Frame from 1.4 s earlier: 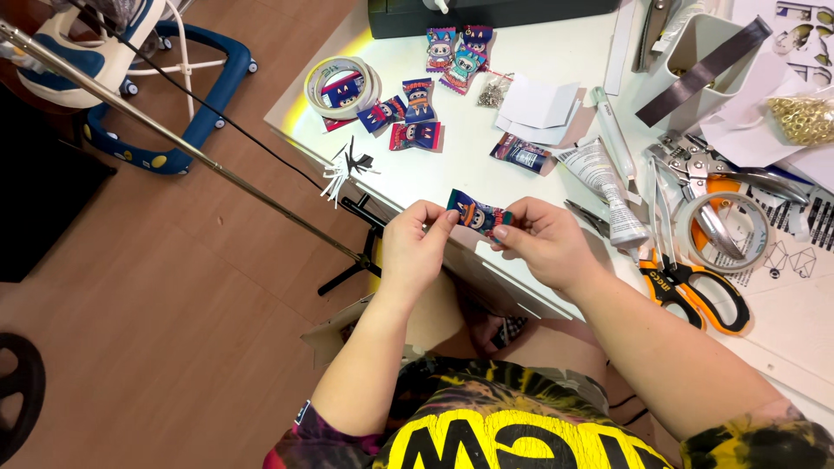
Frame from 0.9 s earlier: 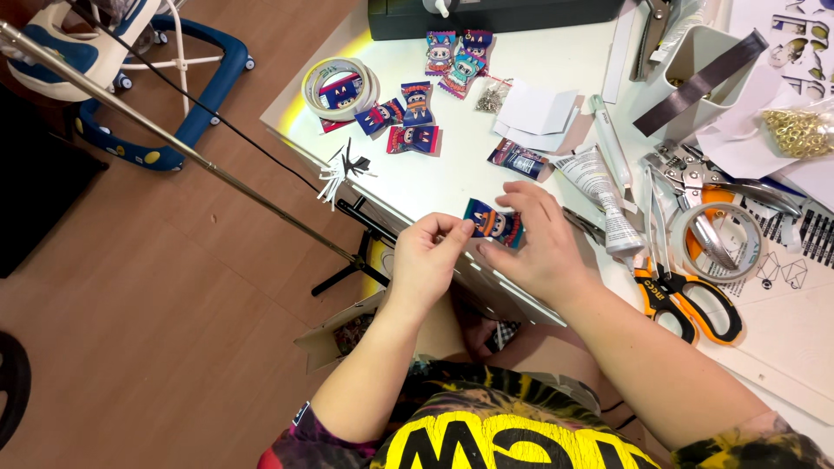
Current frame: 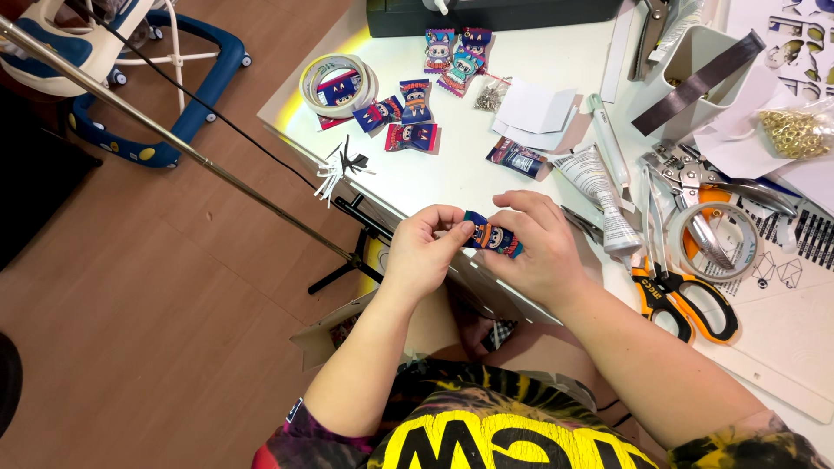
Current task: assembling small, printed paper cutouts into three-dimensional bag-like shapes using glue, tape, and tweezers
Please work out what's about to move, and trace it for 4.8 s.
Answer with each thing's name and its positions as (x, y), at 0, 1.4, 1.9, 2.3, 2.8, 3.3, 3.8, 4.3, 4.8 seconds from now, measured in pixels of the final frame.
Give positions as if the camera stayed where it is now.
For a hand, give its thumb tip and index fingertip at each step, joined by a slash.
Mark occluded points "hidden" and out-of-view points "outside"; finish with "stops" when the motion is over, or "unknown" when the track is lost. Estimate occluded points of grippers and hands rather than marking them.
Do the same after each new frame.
teal-edged printed paper packet: (493, 236) (503, 224) (470, 191) (422, 130) (437, 115) stops
navy and red printed paper packet: (516, 156) (516, 156) (516, 156) (516, 156) (516, 156) (525, 159) (505, 157) (509, 236) (519, 306)
left hand: (470, 224)/(468, 223) (476, 224)/(470, 229) (441, 203)/(442, 207) (400, 144)/(400, 154) (418, 128)/(403, 136) (503, 181)/(524, 144) (497, 177)/(504, 151) (485, 243)/(516, 245) (494, 306)/(531, 292)
right hand: (484, 242)/(491, 220) (496, 227)/(511, 211) (480, 236)/(523, 184) (468, 251)/(473, 215) (467, 252)/(467, 223) (467, 255)/(467, 236) (494, 239)/(509, 203) (496, 257)/(496, 229) (499, 334)/(493, 285)

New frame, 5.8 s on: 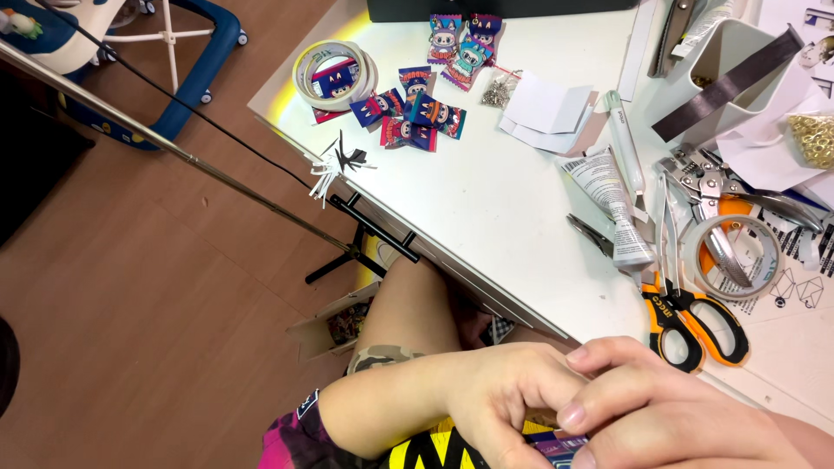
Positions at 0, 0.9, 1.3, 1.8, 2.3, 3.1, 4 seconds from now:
navy and red printed paper packet: (558, 449) (578, 338) (570, 339) (567, 355) (560, 366) (537, 348) (533, 349)
left hand: outside/(571, 451) (539, 351)/(583, 350) (537, 348)/(581, 348) (543, 358)/(590, 360) (551, 351)/(543, 339) (524, 334)/(515, 337) (534, 333)/(523, 329)
right hand: (664, 465)/(600, 462) (582, 344)/(573, 317) (573, 338)/(568, 318) (579, 348)/(576, 336) (562, 350)/(560, 347) (550, 340)/(552, 325) (562, 331)/(565, 329)

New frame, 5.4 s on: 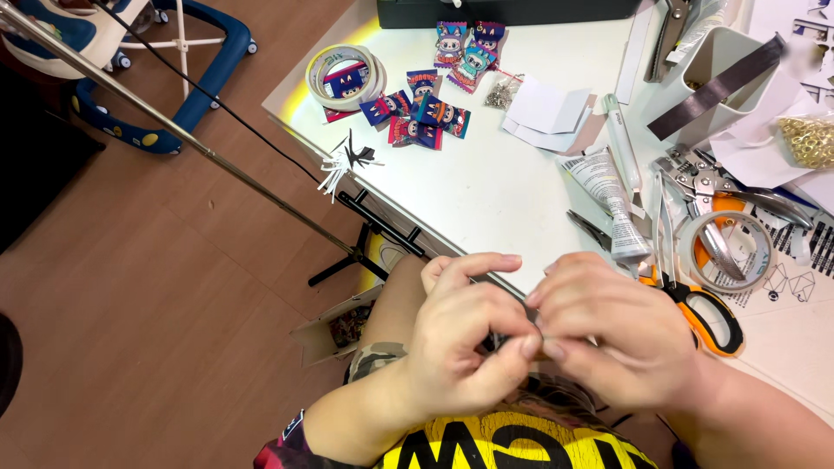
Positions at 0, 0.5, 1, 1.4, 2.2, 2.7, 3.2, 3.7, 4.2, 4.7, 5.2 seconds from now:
navy and red printed paper packet: (532, 334) (500, 275) (503, 280) (522, 303) (539, 345) (521, 350) (522, 354) (537, 374) (560, 390) stops
left hand: (531, 335)/(524, 339) (506, 263)/(495, 251) (508, 275)/(503, 269) (513, 308)/(510, 302) (502, 402)/(531, 403) (510, 405)/(536, 397) (510, 395)/(531, 397) (501, 405)/(533, 382) (541, 414)/(550, 401) (553, 405)/(559, 394) (544, 409)/(548, 398)
right hand: (547, 345)/(542, 342) (512, 256)/(515, 259) (518, 275)/(519, 276) (535, 313)/(537, 305) (587, 384)/(566, 395) (571, 408)/(559, 397) (575, 401)/(563, 383) (563, 408)/(553, 388) (574, 419)/(571, 409) (584, 406)/(584, 399) (578, 407)/(577, 400)

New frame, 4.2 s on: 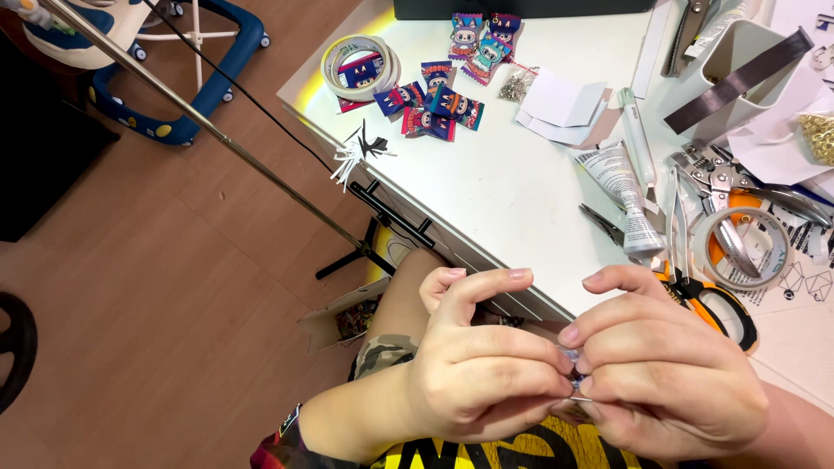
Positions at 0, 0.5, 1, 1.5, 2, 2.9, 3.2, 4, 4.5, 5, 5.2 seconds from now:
navy and red printed paper packet: (573, 373) (580, 365) (576, 368) (554, 332) (513, 259) (510, 260) (512, 266) (510, 256) (502, 246) (455, 168) (427, 119)
left hand: (554, 394)/(562, 384) (567, 386)/(572, 376) (557, 390)/(561, 380) (536, 323)/(527, 322) (482, 253)/(478, 250) (486, 248)/(481, 245) (485, 245)/(480, 249) (488, 258)/(479, 256) (480, 231)/(477, 235) (434, 180)/(435, 185) (401, 128)/(404, 138)
right hand: (587, 402)/(583, 392) (596, 389)/(596, 383) (591, 390)/(589, 384) (582, 323)/(578, 322) (527, 285)/(523, 232) (510, 268)/(502, 240) (504, 270)/(504, 248) (497, 265)/(512, 239) (493, 247)/(506, 230) (489, 245)/(520, 193) (486, 244)/(502, 196)

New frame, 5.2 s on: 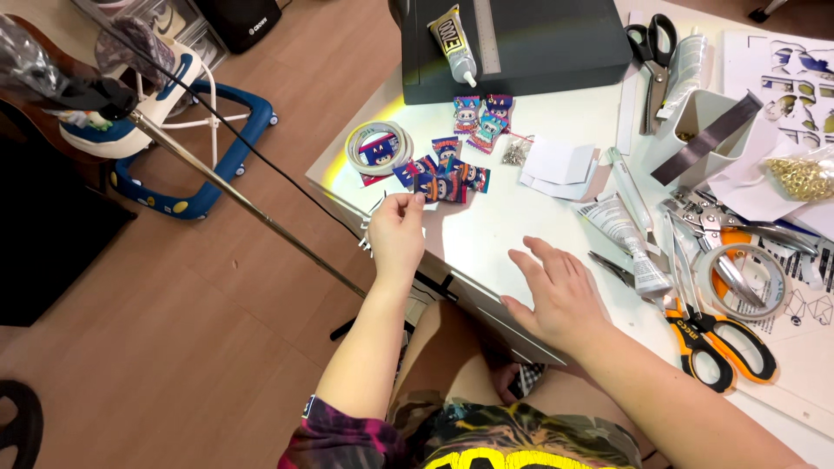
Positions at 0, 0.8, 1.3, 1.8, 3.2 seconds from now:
navy and red printed paper packet: (439, 188) (437, 170) stops
silver glue tube with small print: (627, 242) (627, 242) (627, 242) (636, 232) (671, 244)
left hand: (419, 198)/(421, 206) (465, 224)/(462, 218) (522, 283)/(505, 236) (568, 308)/(529, 256) outside
right hand: (505, 295)/(515, 251) (507, 294)/(510, 259) (523, 281)/(527, 272) (622, 263)/(615, 260) (564, 196)/(571, 187)

